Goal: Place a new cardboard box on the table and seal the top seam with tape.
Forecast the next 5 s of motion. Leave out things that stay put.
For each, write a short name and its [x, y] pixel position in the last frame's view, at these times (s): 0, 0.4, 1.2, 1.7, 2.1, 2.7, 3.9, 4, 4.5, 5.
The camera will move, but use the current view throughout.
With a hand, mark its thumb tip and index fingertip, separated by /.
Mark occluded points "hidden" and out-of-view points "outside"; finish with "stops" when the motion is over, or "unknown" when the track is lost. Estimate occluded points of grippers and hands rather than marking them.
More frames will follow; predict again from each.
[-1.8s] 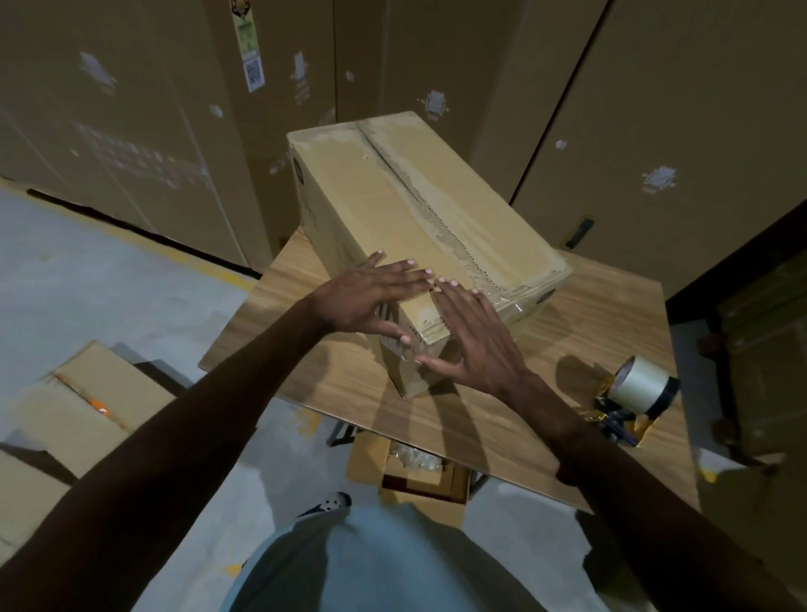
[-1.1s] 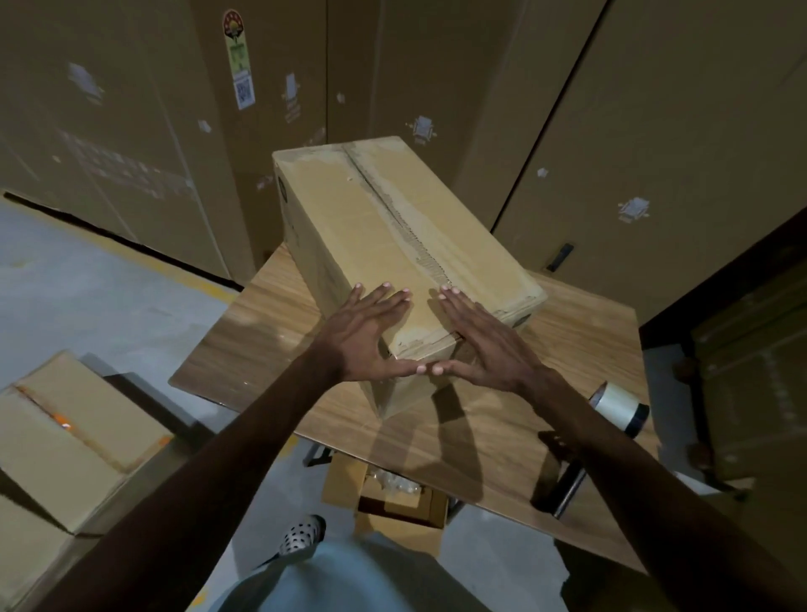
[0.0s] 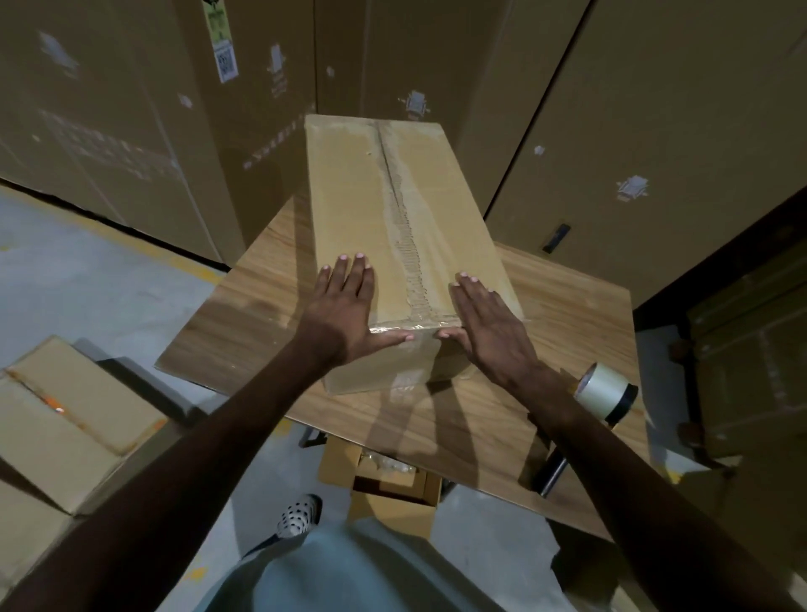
long taped cardboard box: [401, 246] [404, 248] [412, 246] [389, 239] [389, 242] [386, 244] [389, 252] [389, 252] [393, 255] [389, 261]
left hand: [408, 333]/[366, 265] [417, 337]/[372, 255] [440, 341]/[412, 276] [362, 321]/[367, 258] [361, 319]/[364, 256] [361, 317]/[365, 256] [352, 330]/[339, 262] [356, 333]/[340, 268] [354, 344]/[349, 273] [430, 363]/[377, 306]
right hand: [439, 325]/[458, 290] [448, 319]/[466, 278] [457, 318]/[455, 289] [402, 336]/[397, 295] [401, 362]/[398, 294] [390, 346]/[397, 293] [434, 362]/[440, 306] [409, 354]/[421, 306] [417, 340]/[433, 299] [443, 335]/[453, 295]

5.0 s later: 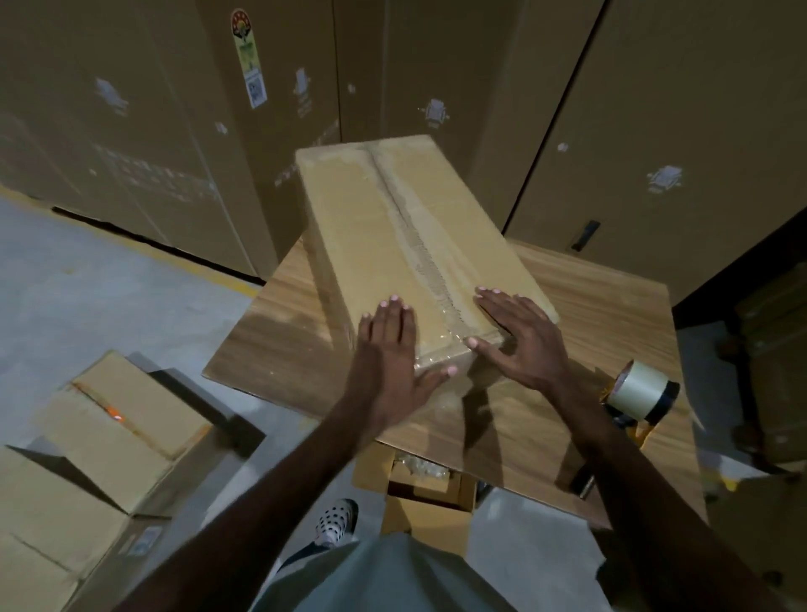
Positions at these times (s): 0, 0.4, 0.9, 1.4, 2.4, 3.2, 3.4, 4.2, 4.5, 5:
long taped cardboard box: [414, 265] [403, 282] [404, 301] [428, 292] [474, 259] [471, 261] [477, 262] [460, 264] [430, 246] [430, 246]
yellow and black tape dispenser gun: [630, 414] [630, 414] [630, 414] [630, 414] [630, 414] [624, 418] [623, 418] [658, 362] [553, 297] [479, 237]
left hand: [457, 362]/[404, 309] [444, 346]/[423, 307] [485, 339]/[452, 295] [341, 230]/[335, 199] [411, 245]/[397, 217] [530, 313]/[511, 264] [530, 312]/[513, 263] [542, 283]/[543, 256] [486, 249]/[507, 232] [410, 209]/[420, 205]
right hand: [469, 334]/[478, 295] [458, 337]/[472, 298] [514, 300]/[509, 269] [429, 265]/[464, 231] [465, 233]/[513, 214] [593, 440]/[602, 462] [590, 430]/[592, 447] [595, 369]/[589, 374] [492, 302]/[481, 307] [418, 251]/[411, 254]

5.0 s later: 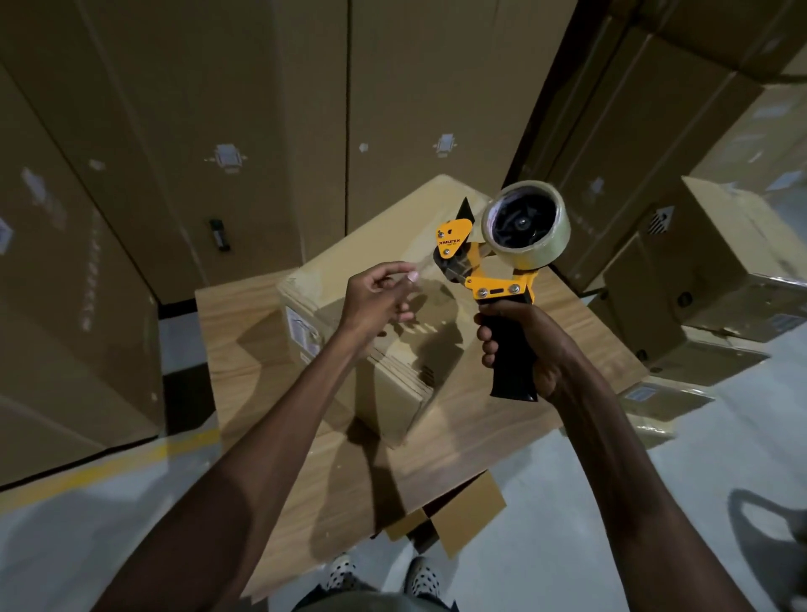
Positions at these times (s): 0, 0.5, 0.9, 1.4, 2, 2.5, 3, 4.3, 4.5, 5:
yellow and black tape dispenser gun: [504, 273] [490, 264] [481, 276] [451, 298] [438, 339] [426, 355] [419, 356] [497, 457] [481, 448] [504, 477]
left hand: [415, 279]/[413, 270] [402, 259]/[400, 277] [380, 291]/[387, 271] [326, 273]/[305, 257] [286, 268]/[263, 259] [290, 273]/[272, 269] [342, 317]/[330, 287] [400, 350]/[364, 305] stops
right hand: [476, 313]/[475, 320] [470, 311]/[468, 318] [481, 332]/[482, 337] [455, 348]/[458, 356] [440, 390]/[436, 395] [430, 405]/[429, 411] [427, 407]/[427, 409] [510, 513]/[531, 532] [482, 503]/[490, 518] [503, 529]/[519, 548]

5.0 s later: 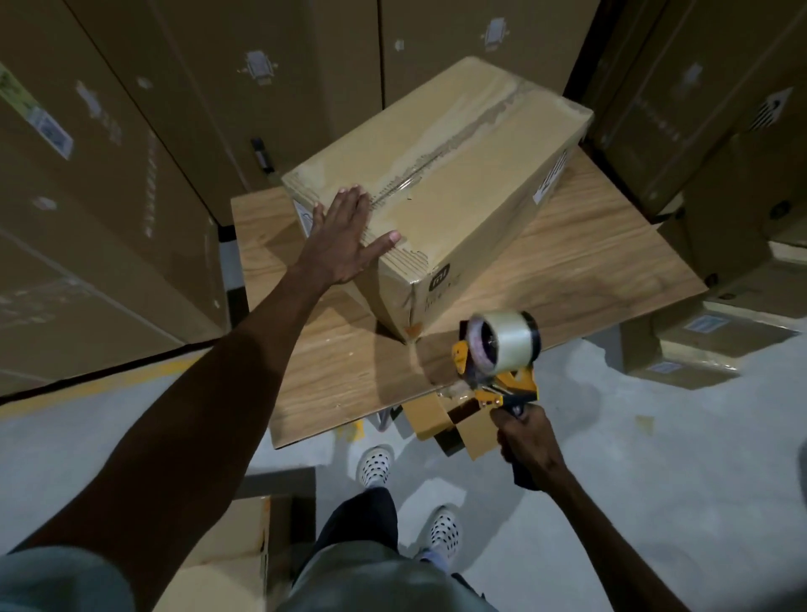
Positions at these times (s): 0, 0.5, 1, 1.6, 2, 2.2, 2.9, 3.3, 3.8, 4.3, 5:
long taped cardboard box: [439, 189] [439, 189] [439, 189] [439, 189] [439, 189] [439, 189] [439, 189] [439, 189] [439, 189] [439, 189] [424, 181]
yellow and black tape dispenser gun: [501, 368] [577, 267] [652, 203] [604, 241] stops
left hand: [394, 235]/[363, 194] [423, 253]/[418, 197] [505, 212]/[474, 168] [519, 205]/[486, 162] [518, 206]/[485, 166] [512, 207]/[486, 169] [462, 219]/[434, 176] [444, 221]/[420, 168] [439, 218]/[418, 170] [438, 218]/[418, 168] [443, 245]/[409, 187]
right hand: [494, 414]/[505, 429] [549, 295]/[555, 302] [620, 235]/[627, 236] [584, 264]/[587, 275] [592, 260]/[612, 271] [594, 218]/[601, 221] [465, 244]/[465, 207] [461, 268]/[470, 206] [458, 261]/[471, 208] [449, 240]/[468, 205] [481, 256]/[482, 211]

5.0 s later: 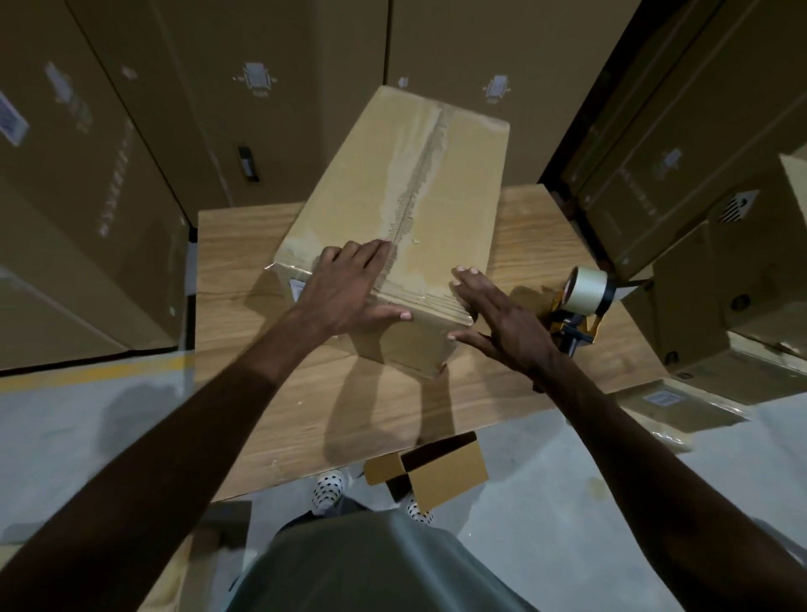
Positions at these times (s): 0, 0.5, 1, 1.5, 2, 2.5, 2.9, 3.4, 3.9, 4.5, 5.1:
long taped cardboard box: [406, 227] [396, 223] [396, 220] [400, 217] [400, 216] [398, 214] [393, 215] [394, 216] stops
left hand: [411, 312]/[385, 242] [429, 310]/[382, 249] [403, 309]/[402, 245] [431, 303]/[415, 246] [435, 296]/[425, 247] [399, 302]/[413, 259] [395, 308]/[410, 265] [377, 323]/[410, 258] [414, 320]/[405, 252] [433, 311]/[405, 253] [418, 307]/[387, 281]
right hand: [449, 329]/[456, 279] [451, 315]/[454, 264] [462, 307]/[465, 254] [448, 298]/[451, 248] [445, 293]/[455, 247] [472, 282]/[484, 226] [426, 303]/[455, 247] [398, 323]/[429, 266] [419, 305]/[438, 262] [459, 289]/[460, 244] [492, 295]/[466, 275]

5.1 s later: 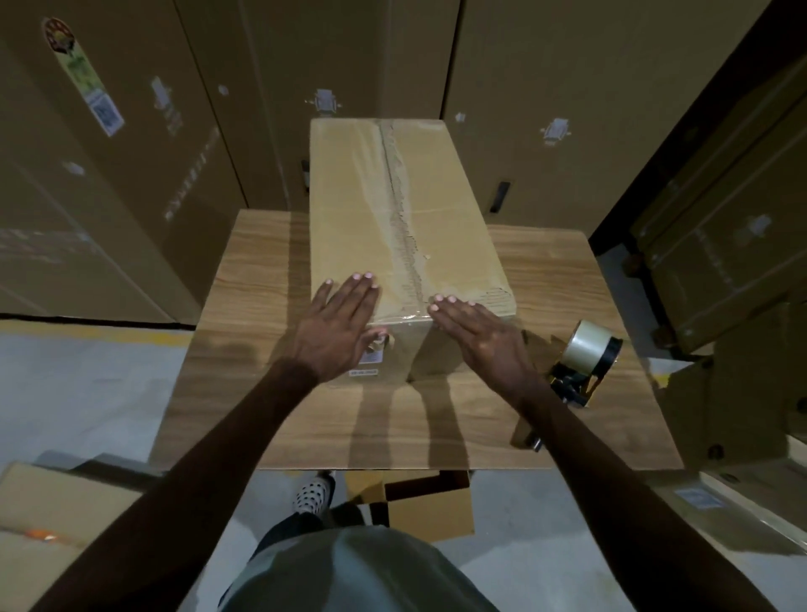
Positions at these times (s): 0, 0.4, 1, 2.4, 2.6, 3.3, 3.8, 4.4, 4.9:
long taped cardboard box: [401, 242] [398, 263] stops
left hand: [379, 325]/[363, 295] [323, 326]/[341, 294] [366, 174]/[349, 152] [358, 133]/[351, 117] [363, 151]/[358, 134] [369, 225]/[365, 206] [367, 234]/[361, 213] [399, 370]/[367, 291] [349, 439]/[328, 358]
right hand: [468, 329]/[438, 303] [476, 321]/[476, 295] [395, 169]/[410, 145] [384, 165]/[392, 143] [384, 173]/[392, 152] [393, 226]/[399, 201] [389, 276]/[401, 246] [427, 367]/[435, 290] [399, 438]/[411, 360]

